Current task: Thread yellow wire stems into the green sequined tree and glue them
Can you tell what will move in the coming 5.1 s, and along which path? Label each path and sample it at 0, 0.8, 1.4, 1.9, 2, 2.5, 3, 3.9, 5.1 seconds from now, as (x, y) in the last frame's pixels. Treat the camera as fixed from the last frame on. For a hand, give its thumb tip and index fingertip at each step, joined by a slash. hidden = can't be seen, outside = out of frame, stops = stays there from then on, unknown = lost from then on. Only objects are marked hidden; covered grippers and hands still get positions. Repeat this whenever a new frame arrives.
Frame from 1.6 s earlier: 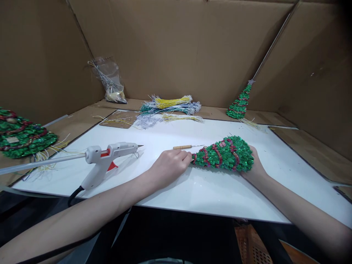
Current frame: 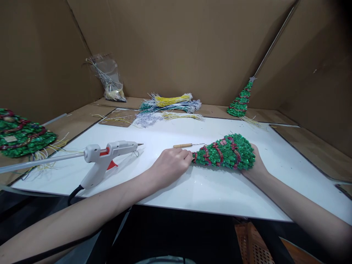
left hand: (187, 158)/(187, 159) (187, 158)/(186, 160) (190, 158)/(188, 160) (191, 159)/(192, 158) (190, 159)/(192, 158) (191, 160)/(195, 155) (192, 161)/(195, 158) (194, 161)/(194, 161) (193, 161)/(194, 162)
right hand: (230, 150)/(231, 145) (230, 149)/(231, 143) (232, 151)/(232, 150) (234, 152)/(233, 153) (234, 151)/(234, 152) (236, 154)/(239, 159) (233, 156)/(232, 158) (232, 151)/(232, 151) (231, 151)/(234, 151)

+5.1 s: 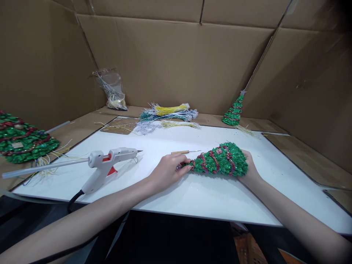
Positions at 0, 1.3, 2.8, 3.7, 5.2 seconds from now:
left hand: (190, 167)/(190, 168) (190, 167)/(190, 168) (190, 166)/(191, 166) (186, 160)/(190, 163) unknown
right hand: (225, 158)/(227, 157) (226, 159)/(228, 157) (226, 155)/(223, 153) (231, 153)/(227, 154) (229, 144)/(226, 149)

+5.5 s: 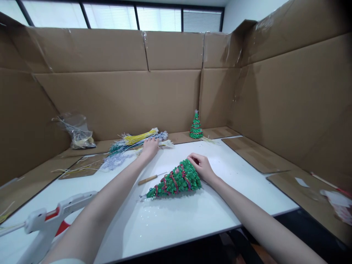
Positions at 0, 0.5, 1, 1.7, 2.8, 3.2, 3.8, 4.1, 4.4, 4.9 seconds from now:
loose bundle of pale yellow wire stems: (156, 146) (156, 156) (156, 160) (156, 161) (149, 160) (145, 160) stops
small bunch of yellow wire stems: hidden hidden hidden hidden (170, 156) (178, 152) (180, 135) (176, 157) (168, 160) (166, 162)
left hand: (159, 146)/(158, 142) (160, 154)/(160, 149) (160, 159)/(163, 155) (162, 159)/(163, 155) (154, 158)/(155, 155) (151, 158)/(151, 155) stops
right hand: (189, 158)/(189, 164) (193, 154)/(193, 159) (182, 150)/(185, 154) (182, 159)/(184, 160) (185, 152)/(186, 154) (195, 147)/(196, 149) (194, 141)/(195, 145) (189, 149)/(191, 152) (183, 153)/(186, 154) (182, 152)/(185, 154)

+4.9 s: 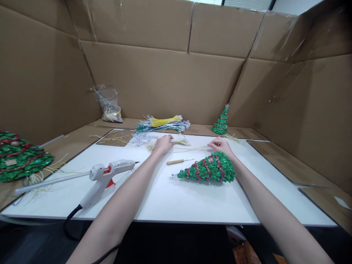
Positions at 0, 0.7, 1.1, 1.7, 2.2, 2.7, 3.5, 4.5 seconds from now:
loose bundle of pale yellow wire stems: (168, 143) (170, 143) (172, 144) (180, 144) (180, 144) (176, 142) (174, 141) (169, 142)
small bunch of yellow and white wire stems: hidden hidden hidden hidden hidden (197, 143) (203, 139) (228, 133)
left hand: (173, 143)/(173, 140) (175, 143)/(175, 140) (177, 144)/(178, 140) (185, 143)/(186, 139) (184, 144)/(186, 140) (180, 142)/(181, 138) (178, 141)/(179, 138) (173, 141)/(174, 138)
right hand: (208, 143)/(209, 147) (208, 144)/(210, 147) (208, 144)/(208, 147) (203, 147)/(205, 148) (204, 148)/(207, 150) (207, 146)/(210, 148) (215, 140)/(216, 143) (235, 135)/(235, 138)

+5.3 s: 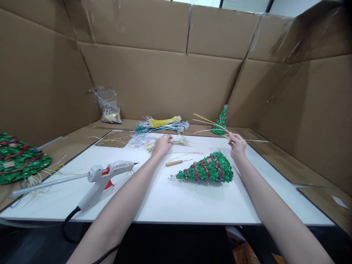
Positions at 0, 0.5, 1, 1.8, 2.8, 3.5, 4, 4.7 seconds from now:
loose bundle of pale yellow wire stems: (168, 143) (167, 143) (168, 143) (169, 143) (177, 145) stops
small bunch of yellow and white wire stems: (223, 129) (202, 149) (194, 150) (192, 150) hidden hidden hidden hidden
left hand: (172, 142)/(173, 139) (171, 142)/(172, 139) (171, 142)/(172, 139) (173, 142)/(174, 138) (181, 144)/(182, 140) stops
right hand: (230, 133)/(227, 135) (214, 141)/(214, 143) (208, 144)/(207, 148) (205, 148)/(204, 147) (203, 146)/(204, 148) (205, 147)/(207, 149) stops

